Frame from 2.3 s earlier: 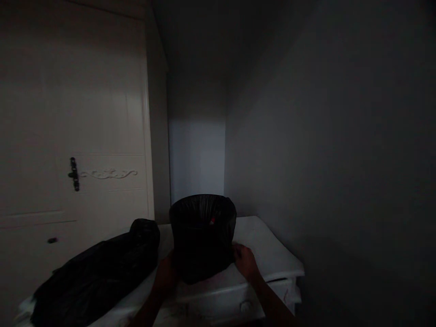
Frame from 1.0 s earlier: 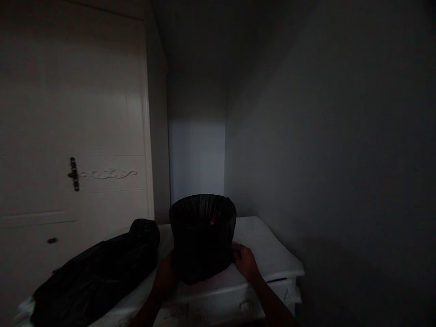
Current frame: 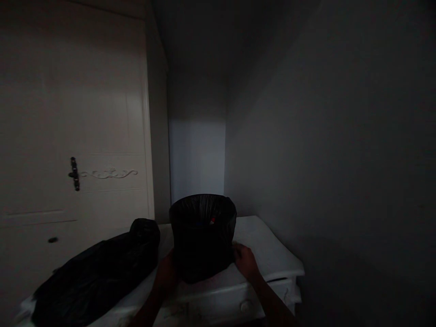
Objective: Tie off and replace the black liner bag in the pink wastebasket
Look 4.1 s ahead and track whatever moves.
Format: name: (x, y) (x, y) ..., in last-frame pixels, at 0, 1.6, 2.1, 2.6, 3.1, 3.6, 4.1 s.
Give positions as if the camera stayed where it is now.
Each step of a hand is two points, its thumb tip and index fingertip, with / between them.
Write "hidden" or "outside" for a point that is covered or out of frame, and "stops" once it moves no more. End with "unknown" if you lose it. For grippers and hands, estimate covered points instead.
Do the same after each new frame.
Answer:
used black liner bag: (203, 238) (203, 238) (201, 238) (203, 223) (200, 213) (199, 211) (204, 212)
right hand: (236, 252)/(228, 248) (233, 250)/(227, 250) (236, 244)/(230, 242) (238, 227)/(237, 213) (235, 207)/(229, 203) (228, 196)/(221, 197) (212, 192)/(202, 188)

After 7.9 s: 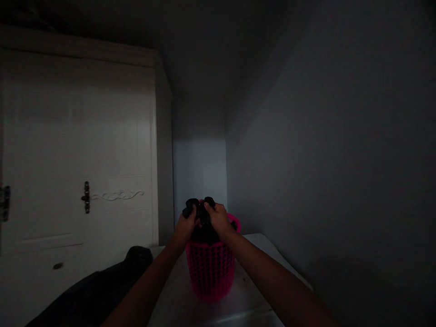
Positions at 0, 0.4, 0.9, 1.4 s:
left hand: (199, 204)/(202, 204) (204, 218)/(208, 217) (205, 215)/(207, 216) (192, 207)/(194, 216)
right hand: (202, 204)/(202, 208) (206, 215)/(203, 214) (208, 227)/(205, 224) (217, 223)/(213, 224)

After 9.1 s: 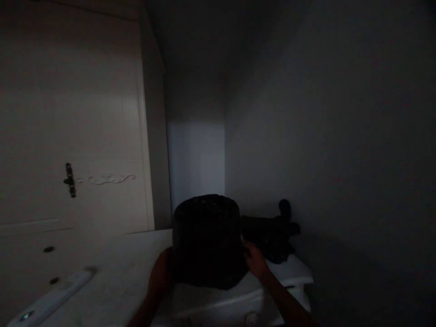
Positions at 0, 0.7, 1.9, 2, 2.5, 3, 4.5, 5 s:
left hand: (171, 258)/(173, 249) (175, 259)/(177, 259) stops

